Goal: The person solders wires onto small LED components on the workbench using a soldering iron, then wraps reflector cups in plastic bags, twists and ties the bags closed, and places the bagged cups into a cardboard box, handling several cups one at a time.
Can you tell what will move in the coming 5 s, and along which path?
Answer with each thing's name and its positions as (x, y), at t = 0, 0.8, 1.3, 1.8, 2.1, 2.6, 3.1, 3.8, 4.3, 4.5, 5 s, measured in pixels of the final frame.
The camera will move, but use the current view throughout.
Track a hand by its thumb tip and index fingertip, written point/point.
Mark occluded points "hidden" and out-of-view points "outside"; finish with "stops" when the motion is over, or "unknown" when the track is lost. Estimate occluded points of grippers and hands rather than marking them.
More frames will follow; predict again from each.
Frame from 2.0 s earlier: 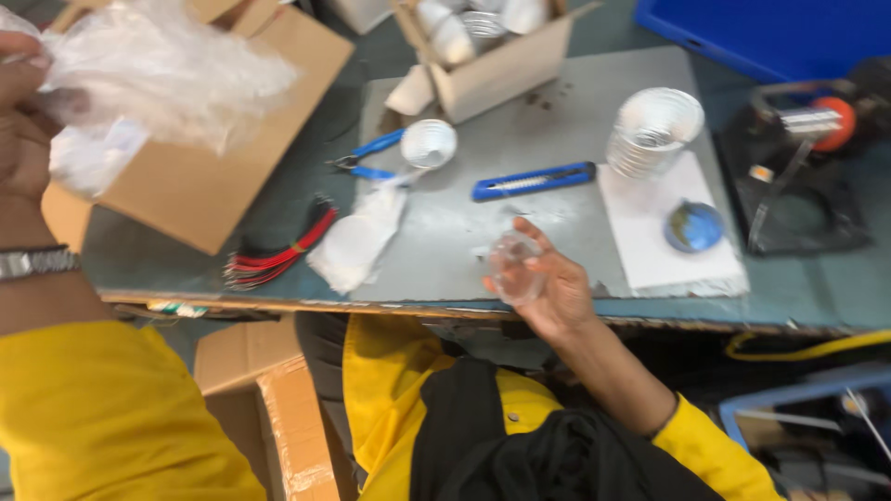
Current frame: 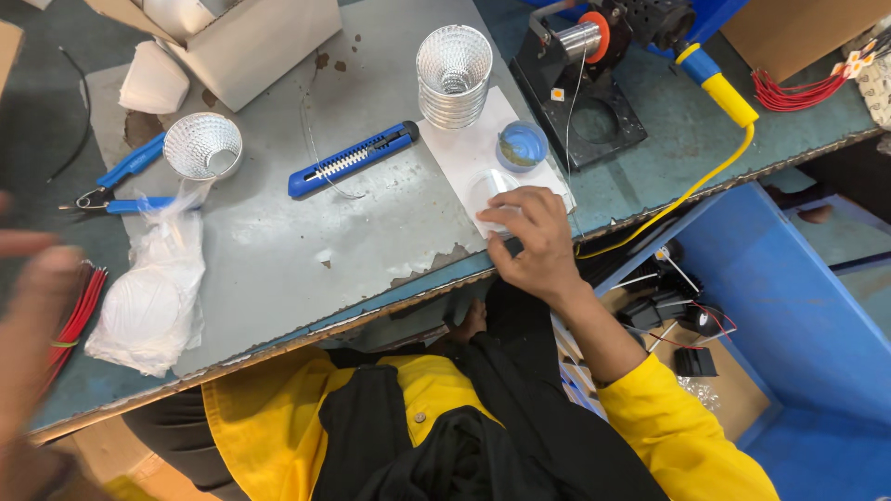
small round blue tin: (522, 145) (522, 145) (522, 145) (522, 145) (522, 145) (607, 127) (598, 113) stops
knotted plastic bag of lenses: (150, 295) (150, 295) (150, 295) (150, 295) (150, 295) (150, 295) (150, 295) (201, 277) (229, 268) (272, 305) (333, 273)
left hand: (111, 285)/(78, 268) (487, 270)/(479, 228) (489, 287)/(483, 235) (390, 263)/(377, 239) (392, 269)/(383, 246) (393, 273)/(387, 258) (336, 265)/(323, 248) (233, 308)/(171, 272) (248, 277)/(212, 262) (246, 272)/(244, 252) (305, 289)/(317, 254)
right hand: (495, 235)/(486, 216) (499, 231)/(510, 186) (510, 212)/(520, 171) (527, 229)/(499, 195) (544, 185)/(546, 97) (592, 151)/(652, 98) (630, 157)/(685, 106) (494, 241)/(488, 227) (316, 333)/(293, 297) (293, 367)/(283, 271) (364, 300)/(358, 242)

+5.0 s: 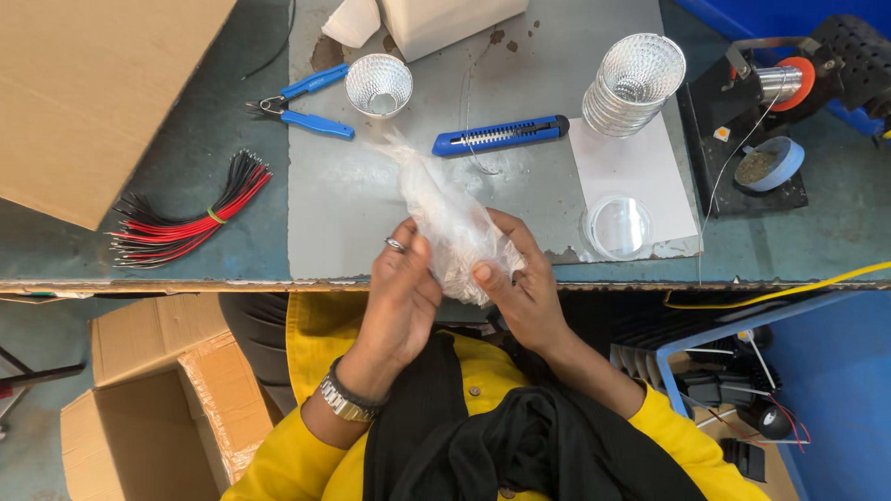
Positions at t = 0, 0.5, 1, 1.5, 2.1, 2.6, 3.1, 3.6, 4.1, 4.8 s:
knotted plastic bag of lenses: (457, 234) (435, 265) (482, 274) (492, 273) (485, 274) (470, 265) (427, 321) (296, 240) (323, 185) (323, 185)
thin clear plastic bag: hidden hidden hidden hidden hidden (557, 253) (616, 280) (748, 289) (550, 261) (517, 272)
left hand: (425, 240)/(438, 213) (394, 240)/(459, 229) (437, 279)/(474, 241) (485, 297)/(491, 249) (462, 286)/(488, 266) (472, 286)/(483, 265) (387, 324)/(415, 300) (277, 263)/(262, 224) (455, 284)/(458, 216) (444, 224)/(447, 226)
right hand: (472, 269)/(476, 215) (490, 316)/(493, 276) (477, 332)/(479, 257) (492, 334)/(492, 259) (504, 334)/(497, 263) (531, 270)/(541, 223) (645, 286)/(639, 260) (810, 296)/(802, 268) (590, 259)/(569, 244) (557, 288)/(539, 267)

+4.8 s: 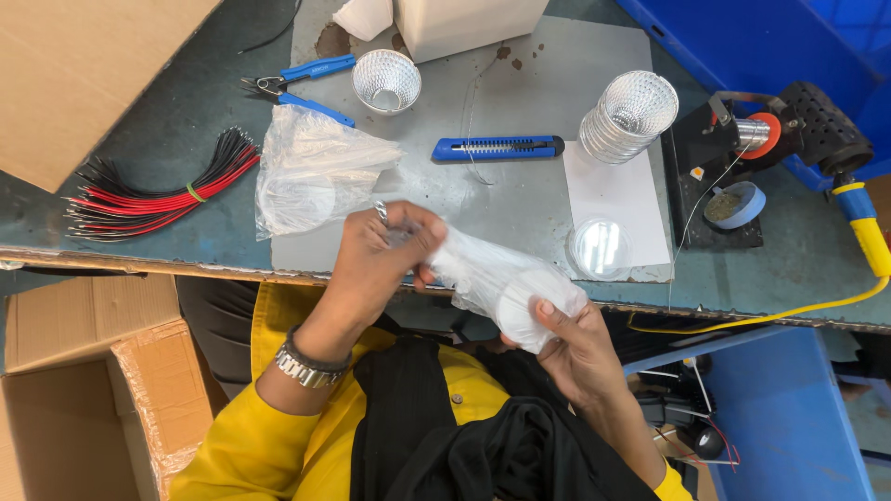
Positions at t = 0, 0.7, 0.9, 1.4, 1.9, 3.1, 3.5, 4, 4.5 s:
thin clear plastic bag: (504, 283) (468, 250) (491, 308) (493, 319) (445, 284) (291, 276) (343, 268) (415, 273) (439, 228)
left hand: (438, 228)/(439, 230) (473, 282)/(478, 275) (483, 331)/(495, 322) (475, 343)/(484, 297) (419, 300)/(423, 278) (276, 316)/(270, 296) (324, 309)/(315, 290) (395, 299)/(390, 300) (393, 234)/(371, 199)
right hand: (540, 301)/(522, 280) (520, 292)/(508, 268) (534, 319)/(487, 288) (517, 299)/(518, 278) (503, 281)/(509, 237) (280, 112)/(272, 76) (383, 238)/(358, 162) (440, 244)/(427, 239) (477, 202)/(471, 197)

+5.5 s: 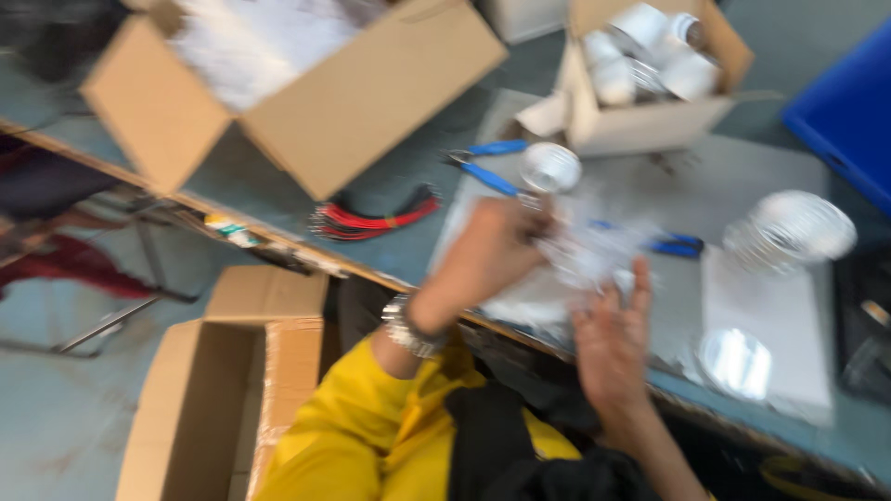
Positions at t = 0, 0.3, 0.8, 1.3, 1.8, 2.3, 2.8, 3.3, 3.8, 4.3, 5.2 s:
clear round plastic lens: hidden hidden (568, 361) (614, 393) (667, 433) (781, 387) (761, 381) (741, 356) stops
knotted plastic bag of lenses: (522, 299) (522, 299) (522, 299) (522, 299) (522, 299) (522, 299) (522, 299) (522, 299) (566, 297) (555, 296) (560, 342)
thin clear plastic bag: (592, 250) (630, 306) (605, 326) outside hidden hidden hidden hidden hidden hidden hidden
left hand: (548, 250)/(551, 229) (629, 289)/(626, 270) (639, 320)/(648, 292) outside outside unknown
right hand: (617, 308)/(634, 265) (640, 304)/(600, 274) (606, 320)/(567, 299) (628, 396)/(623, 351) (691, 443)/(706, 401) (796, 391)/(827, 369) (797, 387)/(798, 358) (774, 387)/(766, 368) (735, 408)/(724, 376) (607, 388)/(596, 375) (610, 375)/(611, 327)

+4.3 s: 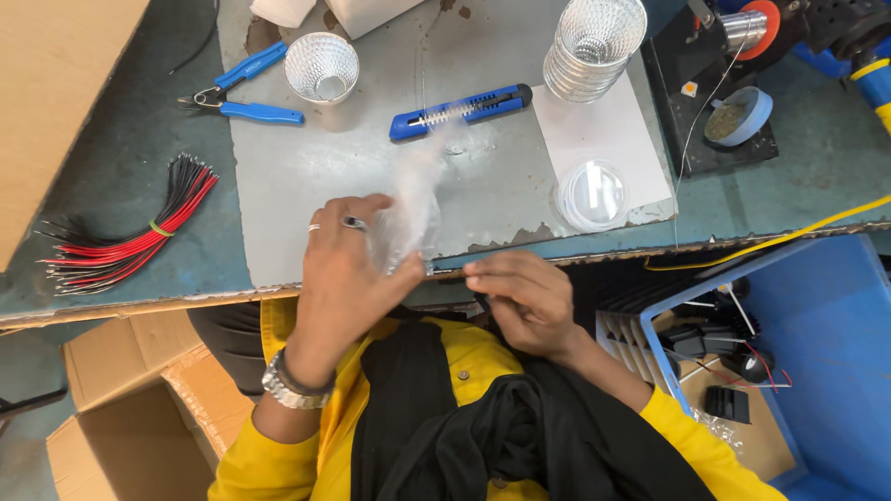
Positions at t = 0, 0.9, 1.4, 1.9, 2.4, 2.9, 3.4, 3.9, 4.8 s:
clear round plastic lens: hidden hidden hidden hidden (516, 232) (494, 252) hidden hidden (483, 291)
knotted plastic bag of lenses: (408, 216) (430, 265) (396, 286) (206, 256) (324, 184) stops
thin clear plastic bag: hidden (497, 251) (549, 275) (678, 247) (514, 194) (508, 208) (544, 290) (432, 265) (464, 289)
left hand: (410, 259)/(383, 205) (397, 252)/(442, 234) (375, 308)/(395, 298) (218, 273)/(225, 250) (464, 274)/(452, 257) (457, 257)/(452, 251) (467, 302)/(467, 290) (374, 272)/(370, 258) (463, 244)/(429, 263)
right hand: (494, 282)/(478, 278) (485, 277)/(471, 224) (561, 289)/(547, 275) (697, 274)/(672, 243) (543, 229)/(512, 204) (512, 244)/(504, 181) (608, 293)/(550, 165) (644, 284)/(630, 176) (500, 244)/(456, 243)

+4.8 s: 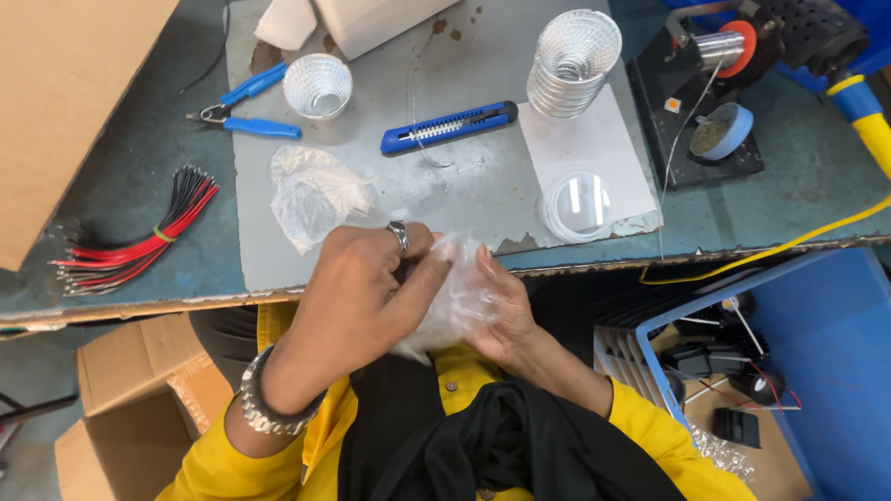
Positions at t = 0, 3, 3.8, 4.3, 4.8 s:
clear round plastic lens: (471, 299) (576, 205) stops
knotted plastic bag of lenses: (319, 192) (319, 192) (405, 243) (411, 235) (415, 251)
left hand: (441, 250)/(408, 268) (6, 34)/outside (428, 291)/(399, 197) (446, 258)/(394, 204) (412, 238)/(407, 227)
right hand: (489, 254)/(447, 252) (406, 201)/(401, 161) (406, 245)/(417, 192) (433, 227)/(454, 179) (434, 233)/(446, 188)

